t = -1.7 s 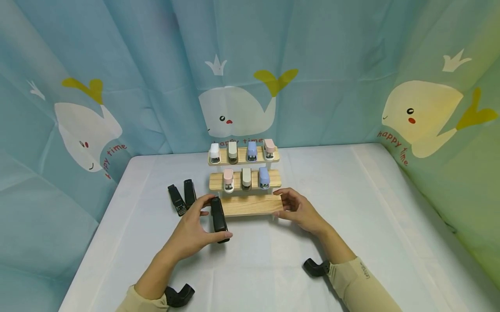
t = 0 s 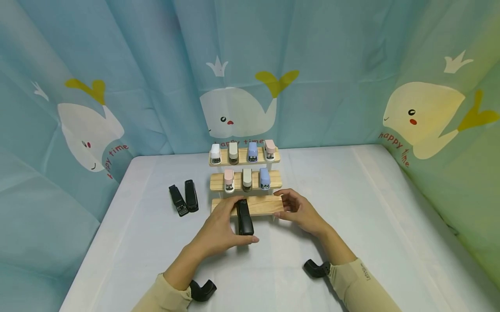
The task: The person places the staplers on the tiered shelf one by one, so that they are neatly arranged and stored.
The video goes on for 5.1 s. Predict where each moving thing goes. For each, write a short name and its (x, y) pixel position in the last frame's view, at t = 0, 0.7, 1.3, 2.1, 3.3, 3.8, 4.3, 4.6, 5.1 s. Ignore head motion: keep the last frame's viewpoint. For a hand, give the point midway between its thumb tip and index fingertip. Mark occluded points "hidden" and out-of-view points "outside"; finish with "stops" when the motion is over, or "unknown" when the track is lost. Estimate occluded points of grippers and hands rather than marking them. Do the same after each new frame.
black stapler: (245, 220) (256, 216) (261, 213) (267, 209) stops
left hand: (261, 217) (270, 211) (273, 206) (278, 201) (277, 200) (272, 212) (258, 224) (244, 229) (221, 224)

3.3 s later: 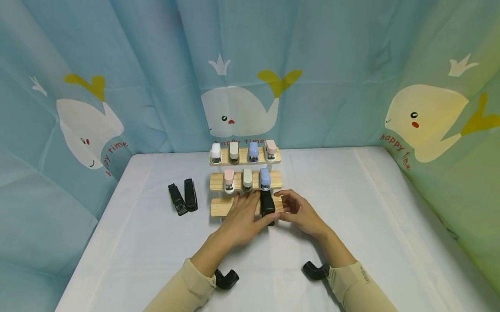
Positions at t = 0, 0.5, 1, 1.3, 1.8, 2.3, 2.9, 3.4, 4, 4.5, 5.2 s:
left hand: (278, 201) (272, 213) (258, 225) (244, 230) (221, 224) (206, 213) (204, 208) (195, 200) (188, 194) stops

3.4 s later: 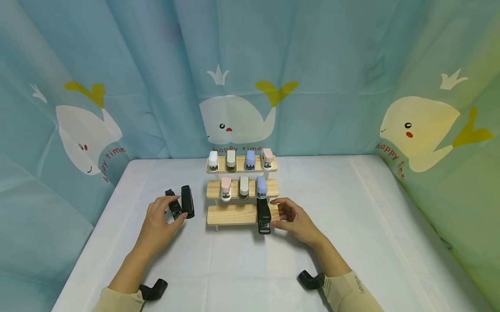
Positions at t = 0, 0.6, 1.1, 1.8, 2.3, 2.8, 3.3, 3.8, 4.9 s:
black stapler: (174, 205) (174, 205) (174, 205) (173, 205) (172, 205) (171, 205) (171, 205) (174, 208) (187, 211)
left hand: (191, 206) (185, 200) (181, 199) (182, 200) (181, 200) (179, 199) (179, 199) (182, 201) (196, 206)

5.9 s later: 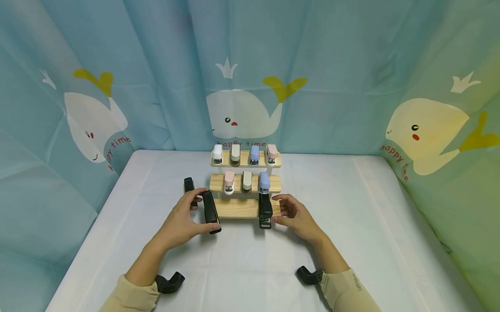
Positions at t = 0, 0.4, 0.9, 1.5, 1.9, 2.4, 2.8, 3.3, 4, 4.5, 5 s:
black stapler: (211, 211) (213, 213) (217, 216) (223, 218) (228, 219) (233, 218) (238, 218) (241, 216) (243, 213) stops
left hand: (222, 207) (225, 208) (230, 212) (238, 214) (242, 214) (246, 214) (251, 213) (253, 210) (254, 207) stops

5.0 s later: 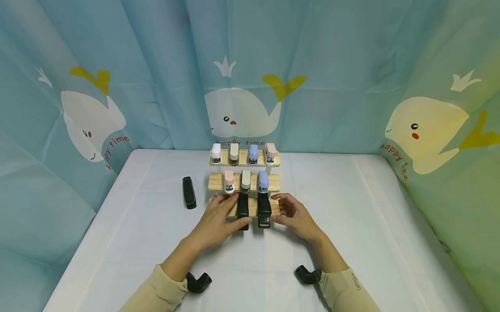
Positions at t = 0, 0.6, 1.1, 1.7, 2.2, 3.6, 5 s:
left hand: (253, 206) (253, 206) (251, 207) (242, 213) (229, 215) (200, 202) (198, 192)

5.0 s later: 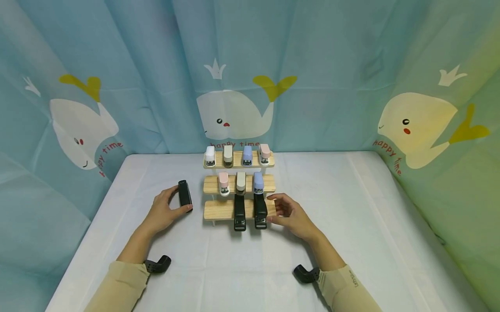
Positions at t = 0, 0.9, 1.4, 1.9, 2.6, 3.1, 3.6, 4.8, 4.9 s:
black stapler: (184, 196) (184, 195) (183, 196) (182, 197) (184, 203) (190, 208) (195, 212) (203, 216) (205, 216)
left hand: (194, 195) (193, 194) (192, 195) (191, 196) (194, 201) (200, 206) (206, 209) (214, 214) (216, 214)

